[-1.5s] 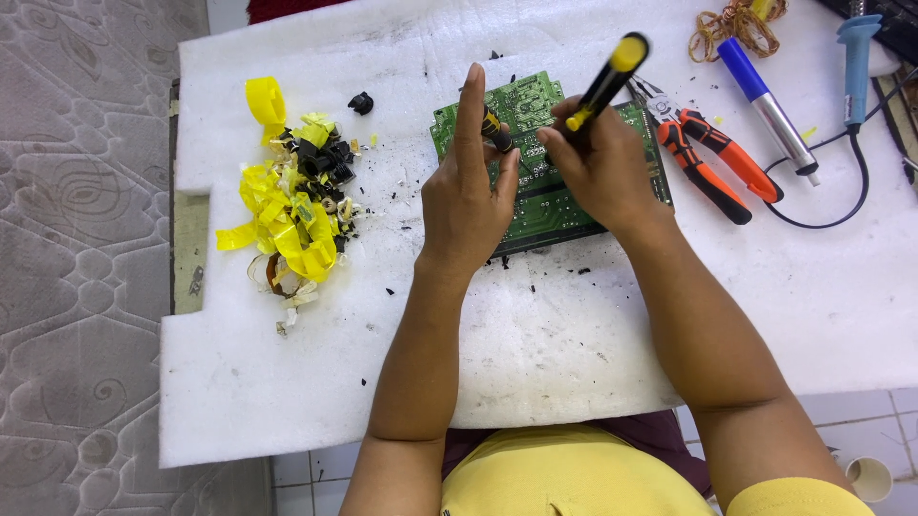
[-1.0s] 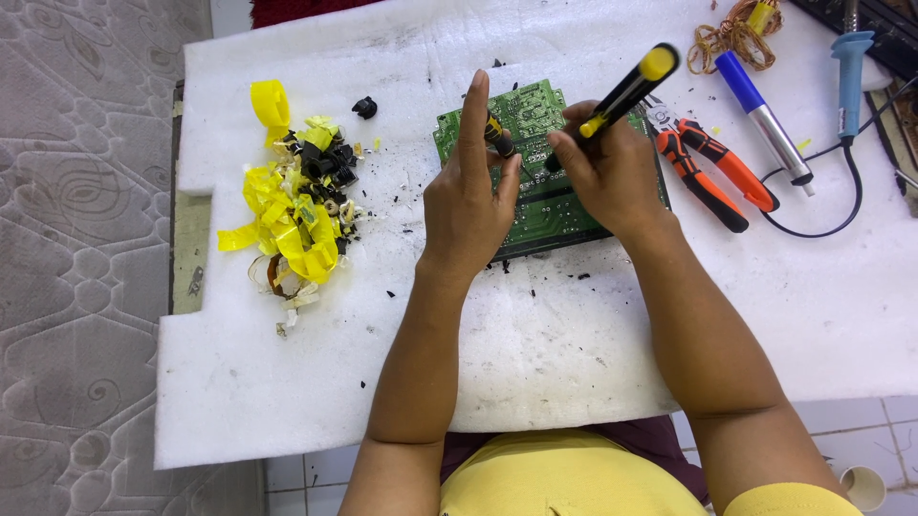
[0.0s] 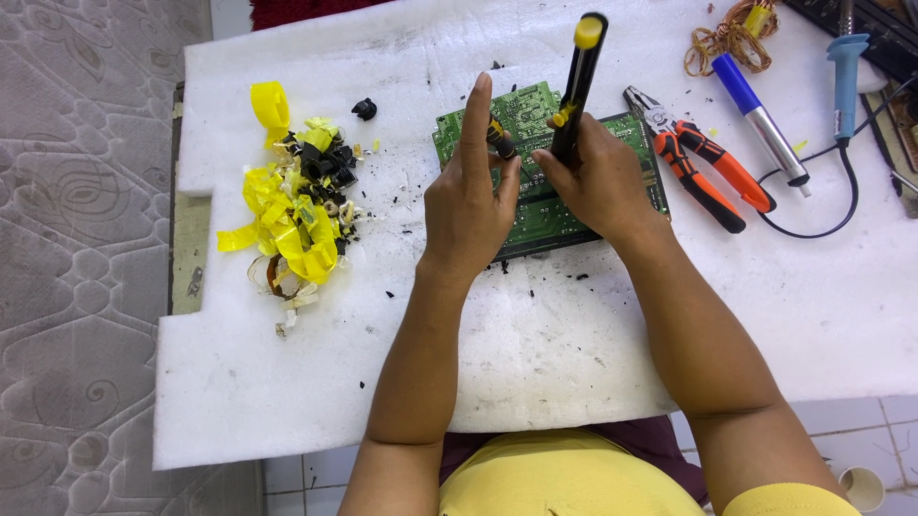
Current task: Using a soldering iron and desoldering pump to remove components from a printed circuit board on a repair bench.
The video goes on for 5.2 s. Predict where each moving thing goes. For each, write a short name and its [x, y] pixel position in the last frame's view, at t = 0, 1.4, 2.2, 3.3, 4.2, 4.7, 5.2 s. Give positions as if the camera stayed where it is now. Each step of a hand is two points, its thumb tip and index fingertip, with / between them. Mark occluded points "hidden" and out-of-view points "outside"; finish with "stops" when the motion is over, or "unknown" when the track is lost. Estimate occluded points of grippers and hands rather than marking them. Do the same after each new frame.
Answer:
black and yellow desoldering pump: [575, 97] [806, 93] [806, 109] stops
blue and silver desoldering pump: [759, 120] [759, 120] [679, 103] [664, 93] [641, 95] [658, 83] [644, 60]
black and yellow screwdriver: [496, 135] [491, 134] [477, 132] [482, 131] [479, 130] [464, 121] [454, 78]
left hand: [516, 162]/[482, 92] [513, 162]/[467, 94] [503, 158]/[451, 94] [510, 157]/[458, 93] [509, 157]/[457, 91] [493, 146]/[439, 81] [483, 105]/[424, 39]
right hand: [534, 157]/[554, 132] [816, 128]/[840, 99] [693, 110]/[676, 74] [638, 92]/[655, 63] [621, 92]/[637, 68] [652, 69]/[659, 55] [636, 39]/[644, 29]

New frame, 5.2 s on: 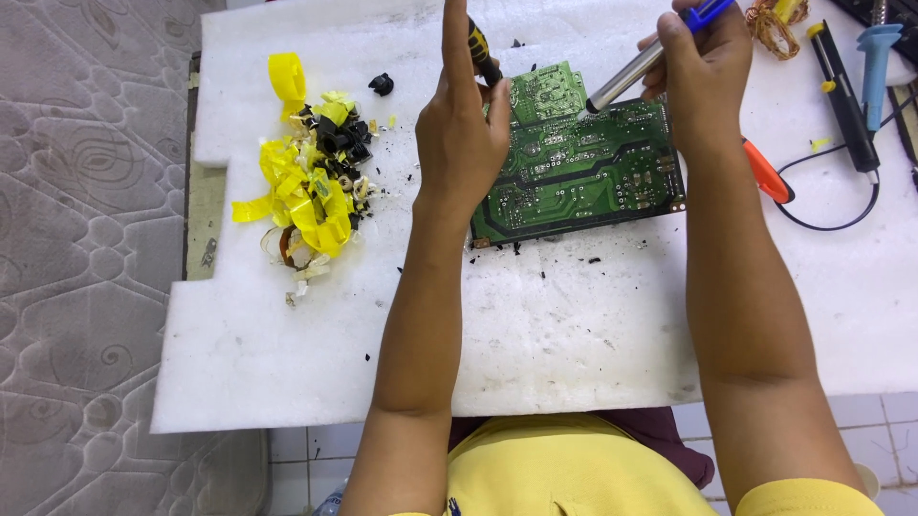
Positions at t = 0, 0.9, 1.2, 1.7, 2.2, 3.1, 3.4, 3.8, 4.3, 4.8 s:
blue and silver desoldering pump: [674, 40] [681, 55] [664, 64] [662, 60] [674, 65] [674, 76] [679, 76] [650, 65] [648, 66] [662, 58]
black and yellow screwdriver: [479, 52] [486, 85] [489, 86] [493, 87] [493, 85] [498, 85] [500, 85] [498, 87] [495, 86] [490, 86]
left hand: [505, 82]/[452, 9] [517, 111]/[461, 43] [518, 111]/[465, 45] [518, 112]/[469, 44] [519, 112]/[472, 44] [525, 113]/[476, 46] [527, 113]/[480, 46] [526, 115]/[476, 45] [522, 114]/[472, 43] [518, 113]/[464, 42]
right hand: [666, 19]/[675, 9] [675, 34]/[693, 19] [655, 42]/[676, 24] [661, 63]/[658, 14] [706, 35]/[673, 24] [735, 27]/[669, 72] [728, 26]/[675, 69] [646, 76]/[630, 51] [604, 95]/[612, 83] [617, 85]/[632, 72]

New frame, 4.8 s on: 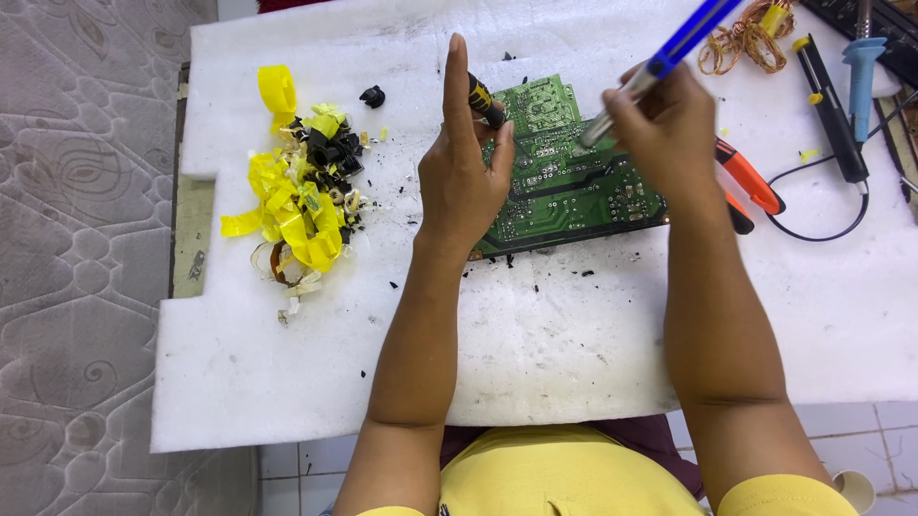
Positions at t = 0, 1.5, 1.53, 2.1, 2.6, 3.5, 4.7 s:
blue and silver desoldering pump: [654, 72] [648, 77] [634, 83] [601, 96] [594, 100] [592, 98] [631, 90]
black and yellow screwdriver: [482, 100] [483, 97] [483, 97] [459, 95] [458, 97] [479, 103] [528, 116]
left hand: [511, 127]/[455, 57] [509, 127]/[458, 55] [509, 128]/[458, 54] [492, 129]/[428, 50] [490, 133]/[429, 52] [508, 137]/[456, 57] [553, 149]/[510, 75]
right hand: [609, 98]/[624, 85] [605, 91]/[617, 77] [594, 98]/[603, 83] [567, 115]/[574, 100] [561, 119]/[567, 107] [550, 120]/[559, 109] [599, 103]/[608, 92]

